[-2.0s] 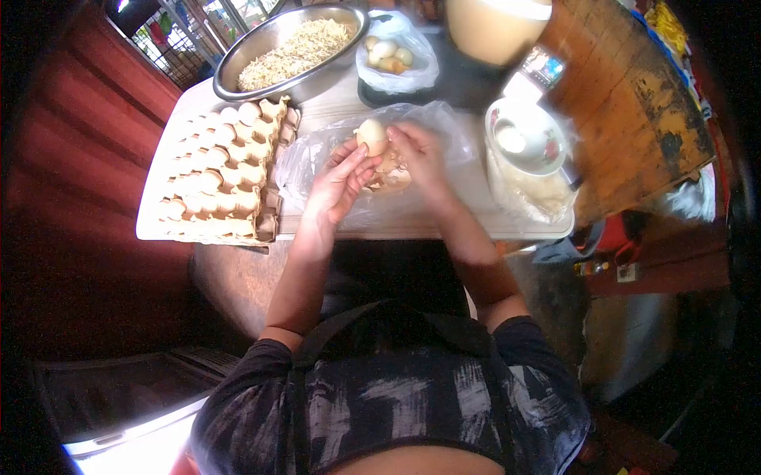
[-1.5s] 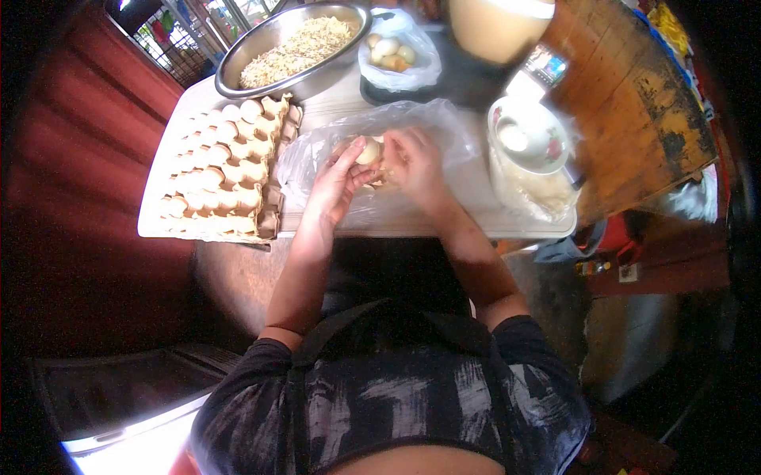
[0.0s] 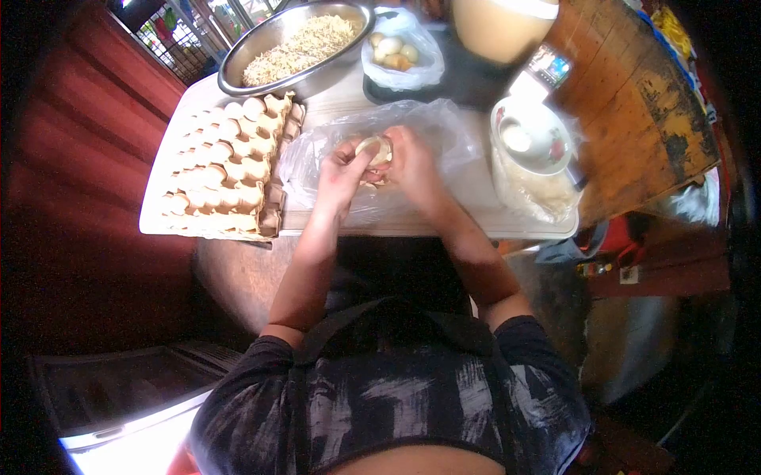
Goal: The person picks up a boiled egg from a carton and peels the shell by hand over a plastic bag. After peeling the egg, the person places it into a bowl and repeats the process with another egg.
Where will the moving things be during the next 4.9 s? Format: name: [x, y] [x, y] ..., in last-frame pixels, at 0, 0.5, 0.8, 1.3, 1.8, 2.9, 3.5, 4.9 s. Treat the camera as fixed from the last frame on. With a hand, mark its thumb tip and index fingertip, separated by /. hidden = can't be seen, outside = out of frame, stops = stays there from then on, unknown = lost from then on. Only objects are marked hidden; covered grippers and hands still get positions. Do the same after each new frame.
boiled egg: [373, 151] [372, 140] [380, 138] [378, 149] [372, 147] [375, 155] [368, 145] [323, 132]
left hand: [373, 141]/[376, 139] [373, 136]/[375, 131] [382, 129]/[384, 128] [385, 147]/[381, 137] [376, 150]/[369, 135] [368, 151]/[364, 137] [365, 141]/[355, 132] [302, 121]/[332, 121]
right hand: [391, 135]/[388, 131] [385, 133]/[382, 126] [395, 126]/[385, 123] [396, 128]/[388, 130] [383, 133]/[379, 128] [408, 118]/[393, 127] [386, 128]/[381, 128] [373, 148]/[378, 138]

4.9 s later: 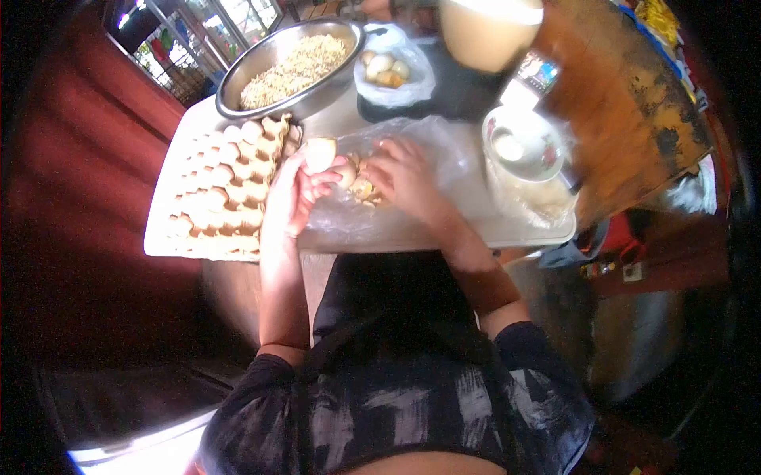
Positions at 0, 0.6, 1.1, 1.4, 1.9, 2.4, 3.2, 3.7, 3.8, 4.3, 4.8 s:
boiled egg: [319, 154] [400, 70] [419, 76] stops
boiled egg: [215, 197] [215, 197] [214, 199] [214, 199] [246, 215] [363, 174] [367, 159] [352, 151] [342, 147] [379, 156] [378, 163]
left hand: [298, 145]/[327, 143] [400, 68]/[399, 56] [267, 118]/[243, 112] [223, 196]/[201, 189] [273, 185]/[243, 166] [347, 161]/[357, 156] [369, 152]/[378, 150] [337, 141]/[347, 140] [327, 140]/[338, 137] [377, 165]/[376, 152] [372, 169]/[374, 158]
right hand: [368, 167]/[372, 157] [371, 171]/[370, 160] [372, 160]/[375, 153] [378, 160]/[374, 150] [379, 158]/[375, 137] [361, 192]/[356, 144] [372, 169]/[371, 130] [366, 181]/[360, 151] [366, 179]/[363, 148] [389, 146]/[385, 147] [393, 144]/[390, 147]

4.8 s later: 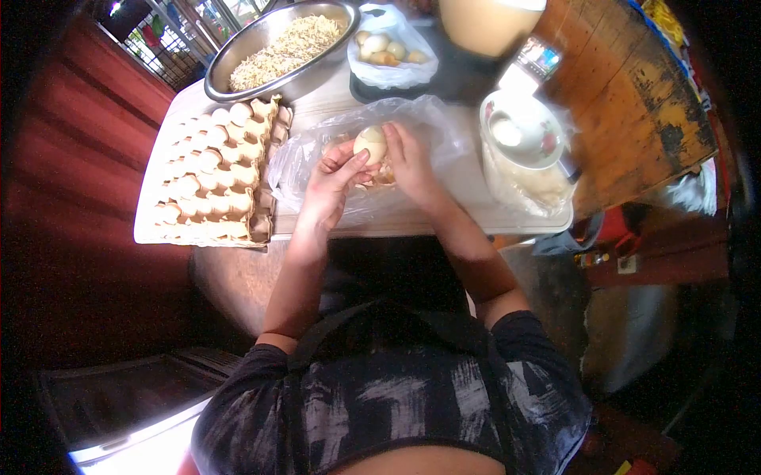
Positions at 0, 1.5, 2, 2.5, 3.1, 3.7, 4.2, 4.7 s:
boiled egg: [370, 145] [376, 146] [366, 154] [359, 154] [364, 151] [364, 152] [354, 140] [371, 140]
left hand: [364, 151]/[366, 140] [360, 139]/[373, 143] [353, 135]/[371, 142] [344, 134]/[357, 139] [358, 141]/[366, 140] [355, 142]/[365, 138] [336, 132]/[353, 132] [366, 139]/[368, 137]
right hand: [387, 125]/[383, 128] [386, 128]/[383, 131] [381, 131]/[380, 129] [370, 140]/[373, 127] [373, 138]/[367, 131] [378, 133]/[371, 131] [385, 124]/[382, 127] [387, 125]/[377, 121]

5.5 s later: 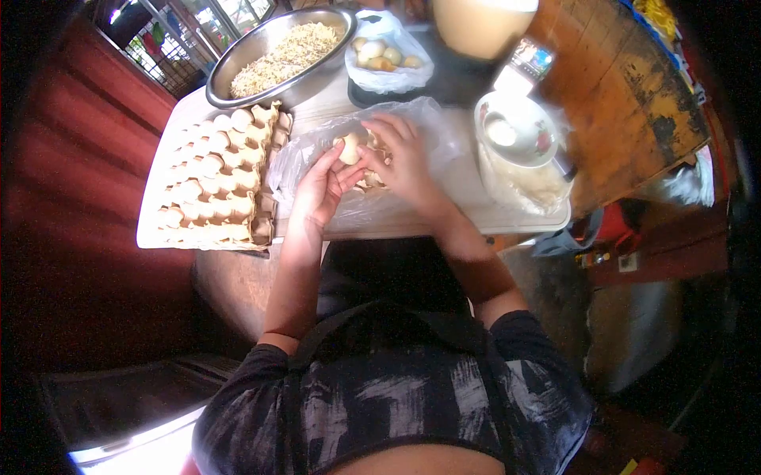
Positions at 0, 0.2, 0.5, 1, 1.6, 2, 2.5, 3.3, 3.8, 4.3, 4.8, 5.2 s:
boiled egg: [351, 148] [355, 146] [358, 150] [347, 161] [388, 48] [378, 59] hidden hidden hidden hidden hidden hidden
boiled egg: [212, 164] [212, 164] [212, 164] [212, 164] [212, 164] [212, 164] [205, 169] [350, 162] [356, 147] [353, 145] [350, 151] [351, 155]
left hand: [341, 142]/[349, 139] [342, 141]/[354, 140] [345, 140]/[355, 140] [326, 148]/[358, 148] [398, 43]/[386, 31] [390, 63]/[384, 53] [219, 160]/[202, 151] [352, 162]/[356, 147] [351, 141]/[363, 140] [354, 142]/[362, 137] [352, 145]/[356, 137] [348, 146]/[355, 143]
right hand: [362, 143]/[369, 121] [356, 154]/[364, 127] [361, 148]/[364, 130] [380, 133]/[378, 127] [375, 140]/[379, 133] [375, 141]/[377, 136] [374, 139]/[375, 128] [348, 182]/[348, 125] [358, 155]/[358, 117] [362, 152]/[359, 117] [365, 148]/[355, 125] [366, 146]/[360, 132]

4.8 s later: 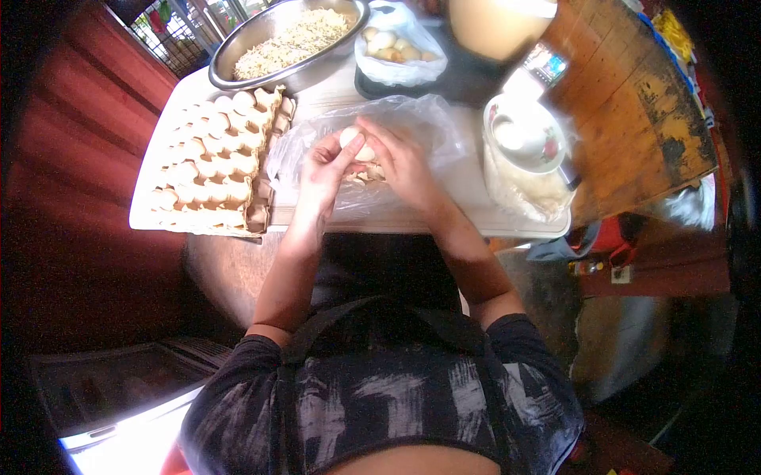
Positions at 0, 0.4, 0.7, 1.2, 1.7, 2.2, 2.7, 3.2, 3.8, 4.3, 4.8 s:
boiled egg: [357, 142] [359, 146] [361, 138] [363, 138] [367, 144] [364, 130] [352, 127] [368, 139] [365, 149] [364, 148] [372, 145]
left hand: [357, 136]/[362, 127] [353, 137]/[360, 134] [355, 131]/[360, 133] [348, 132]/[356, 131] [363, 141]/[362, 130] [339, 129]/[356, 126] [330, 129]/[352, 122] [366, 141]/[372, 136] [351, 130]/[366, 133] [360, 132]/[365, 130] [361, 133]/[369, 130]
right hand: [370, 140]/[363, 115] [372, 138]/[367, 123] [375, 134]/[369, 120] [388, 130]/[387, 123] [383, 124]/[379, 132] [389, 120]/[383, 126] [384, 125]/[382, 119] [384, 128]/[381, 126] [383, 129]/[383, 126] [378, 131]/[377, 124] [394, 122]/[384, 123]

